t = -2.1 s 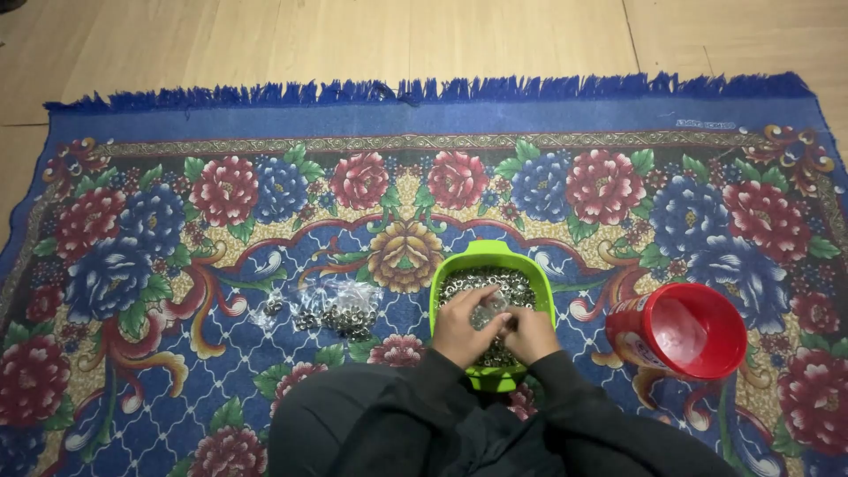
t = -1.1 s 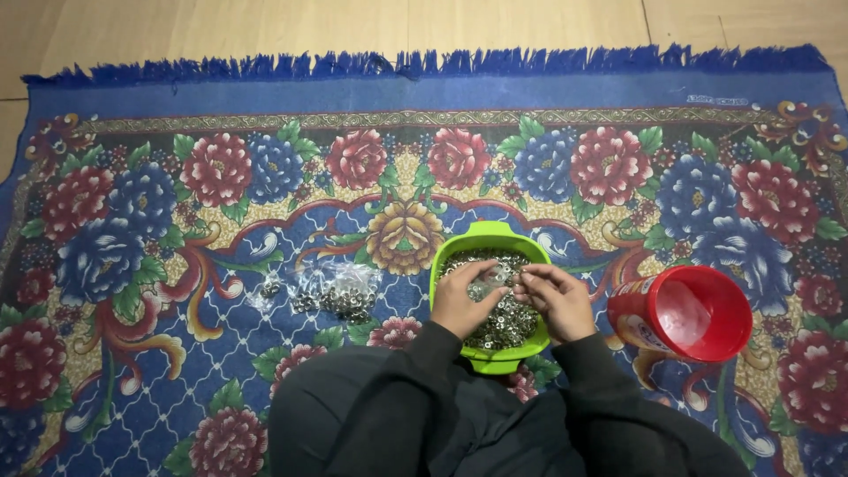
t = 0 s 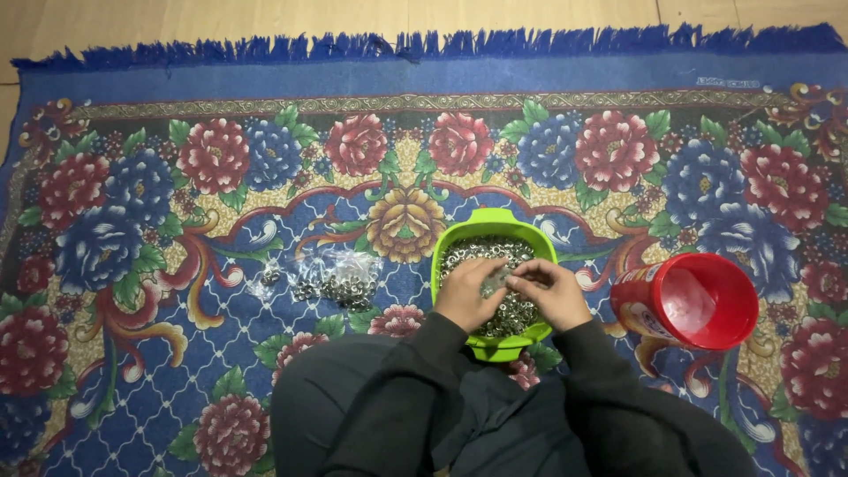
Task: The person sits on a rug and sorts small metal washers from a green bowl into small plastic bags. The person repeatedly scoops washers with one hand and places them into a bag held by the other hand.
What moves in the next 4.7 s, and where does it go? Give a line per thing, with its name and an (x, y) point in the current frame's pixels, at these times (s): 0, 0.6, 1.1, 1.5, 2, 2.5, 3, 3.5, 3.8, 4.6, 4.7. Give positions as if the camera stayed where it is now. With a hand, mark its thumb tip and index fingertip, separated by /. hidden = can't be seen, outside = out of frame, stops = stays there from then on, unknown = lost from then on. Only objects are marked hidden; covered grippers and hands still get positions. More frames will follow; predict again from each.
small clear plastic bag: (493, 281) (495, 283) (476, 256) (463, 254) (458, 254) (458, 256) (454, 254) (463, 258) (464, 256) (488, 273) (490, 270)
left hand: (501, 291)/(506, 264) (507, 290)/(507, 265) (489, 256)/(481, 233) (461, 244)/(459, 227) (450, 240)/(446, 229) (456, 239)/(447, 229) (456, 238)/(446, 229) (469, 242)/(459, 229) (478, 247)/(463, 231) (504, 284)/(503, 254) (504, 282)/(502, 252)
right hand: (509, 282)/(514, 271) (519, 269)/(527, 260) (524, 275)/(523, 260) (513, 285)/(514, 268) (497, 300)/(498, 276) (500, 303)/(493, 297) (512, 288)/(504, 271) (476, 316)/(470, 307) (489, 279)/(488, 274) (504, 260)/(503, 252) (518, 254)/(515, 244)

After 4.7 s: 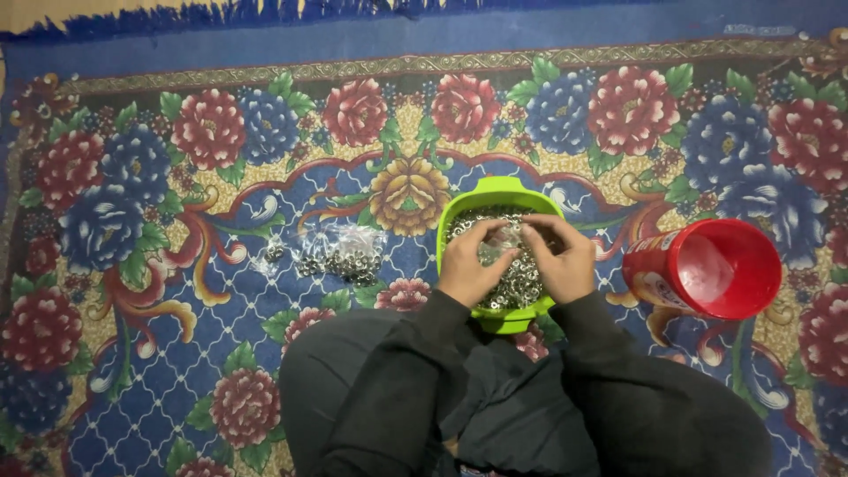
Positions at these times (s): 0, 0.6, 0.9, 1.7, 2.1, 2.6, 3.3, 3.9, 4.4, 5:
small clear plastic bag: (497, 245) (492, 242) (493, 244) (457, 224) (457, 225) (461, 226) stops
left hand: (512, 258)/(509, 227) (513, 250)/(502, 225) (514, 249)/(504, 225) (470, 217)/(457, 203) (473, 217)/(458, 203) (474, 218)/(460, 204) stops
right hand: (526, 228)/(523, 217) (512, 298)/(504, 264) (508, 302)/(496, 278) (535, 248)/(513, 227) (528, 253)/(513, 226) (521, 238)/(512, 226) (528, 245)/(509, 223) (514, 250)/(508, 223) (524, 237)/(511, 225) (527, 235)/(508, 222)

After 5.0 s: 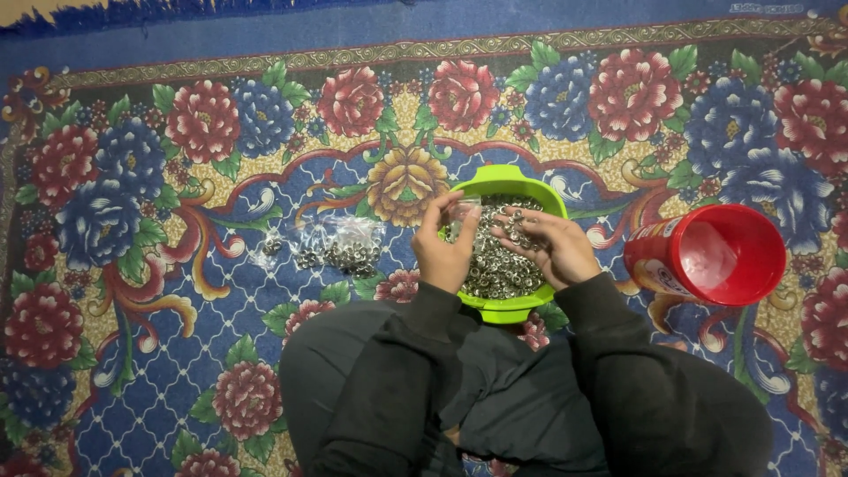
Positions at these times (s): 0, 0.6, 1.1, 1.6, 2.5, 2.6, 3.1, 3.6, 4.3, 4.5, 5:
small clear plastic bag: (461, 215) (460, 215) (462, 216) (462, 216) (491, 243) (491, 242) (497, 225) (559, 204) stops
left hand: (475, 210)/(463, 195) (476, 211)/(463, 196) (475, 212)/(464, 196) (476, 210)/(464, 196) (510, 249)/(512, 223) (508, 248)/(511, 222) (507, 226)/(501, 208) (510, 289)/(510, 243) (512, 248)/(513, 240) (521, 241)/(522, 233) (507, 258)/(507, 232)
right hand: (525, 223)/(506, 211) (510, 242)/(506, 215) (509, 261)/(499, 231) (501, 241)/(500, 234) (505, 234)/(512, 227) (507, 233)/(505, 230) (508, 234)/(509, 203) (544, 210)/(546, 195) (532, 209)/(539, 196) (553, 201)/(544, 193) (569, 198)/(545, 189)

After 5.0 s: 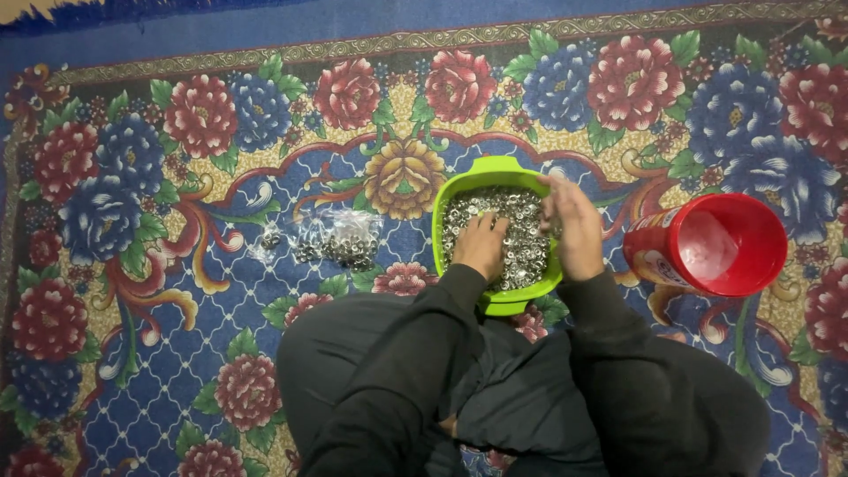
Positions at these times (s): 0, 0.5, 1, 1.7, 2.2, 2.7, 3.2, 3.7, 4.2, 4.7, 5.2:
small clear plastic bag: (554, 196) (561, 197) (567, 194) (565, 192) (559, 198) (540, 213) (539, 214) (547, 211) (531, 219) (531, 219) (550, 204)
left hand: (504, 249)/(504, 223) (513, 228)/(515, 224) (510, 229)/(519, 220) (513, 198)/(509, 187) (511, 192)/(507, 182) (518, 191)/(513, 176) (536, 199)/(525, 175) (512, 184)/(512, 180) (517, 200)/(519, 192) (512, 202)/(515, 196) (470, 222)/(467, 209)
right hand: (563, 188)/(540, 178) (574, 189)/(558, 171) (560, 194)/(559, 174) (561, 196)/(558, 176) (542, 200)/(546, 185) (517, 225)/(536, 203) (523, 226)/(540, 210) (526, 217)/(545, 208) (505, 240)/(524, 196) (508, 229)/(518, 198) (528, 210)/(546, 183)

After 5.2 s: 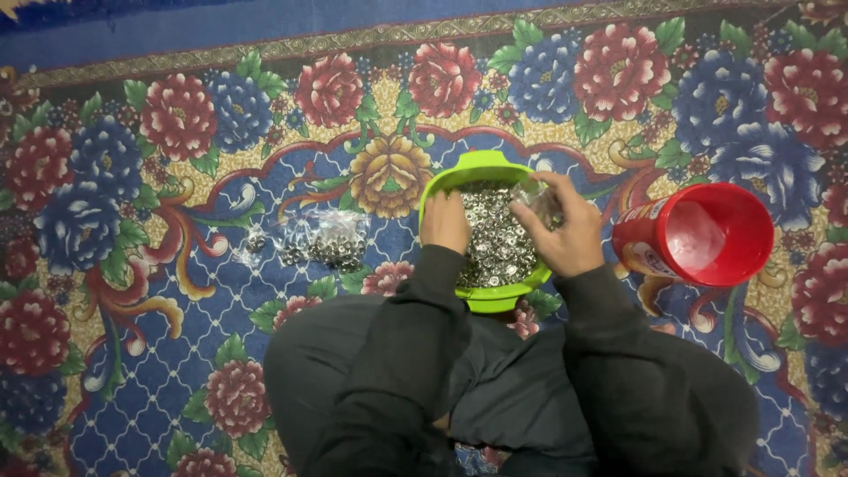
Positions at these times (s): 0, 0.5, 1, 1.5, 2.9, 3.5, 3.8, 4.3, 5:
left hand: (459, 219)/(455, 205) (455, 226)/(458, 213) (472, 236)/(476, 220) (493, 208)/(495, 195) (502, 211)/(501, 195) (506, 221)/(507, 191) (507, 221)/(506, 196) (500, 221)/(500, 202) (504, 224)/(504, 205)

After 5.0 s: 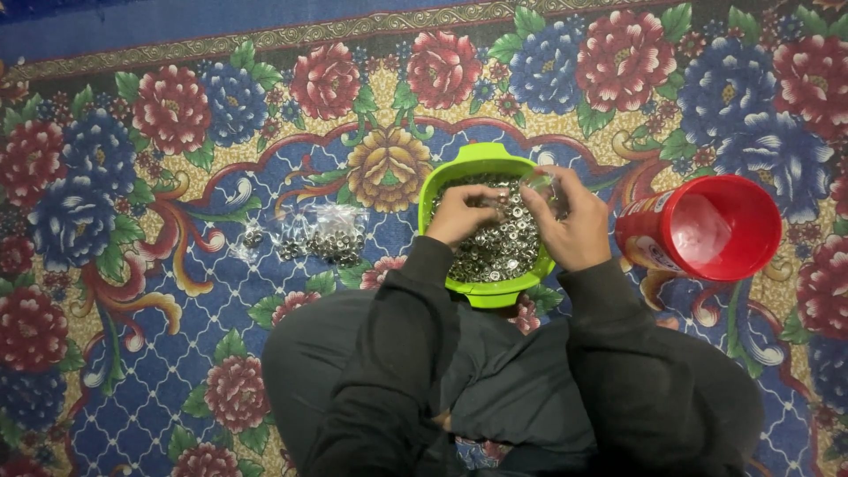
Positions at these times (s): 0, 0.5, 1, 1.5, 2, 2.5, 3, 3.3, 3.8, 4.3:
small clear plastic bag: (543, 192) (542, 191) (542, 193) (542, 193) (534, 201) (530, 205) (530, 196) (530, 198) (528, 197) (535, 199)
left hand: (505, 216)/(505, 197) (507, 219)/(514, 194) (498, 207)/(500, 214) (501, 198)/(499, 203) (517, 190)/(513, 179) (505, 174)/(513, 189) (612, 387)/(650, 385) (574, 333)/(601, 331) (522, 256)/(537, 260) (474, 225)/(483, 209)
right hand: (524, 192)/(535, 173) (523, 191)/(535, 174) (523, 191)/(533, 175) (523, 190)/(534, 174) (510, 205)/(521, 178) (503, 208)/(515, 183) (508, 200)/(521, 173) (510, 204)/(519, 178) (505, 204)/(517, 176) (512, 201)/(525, 175)

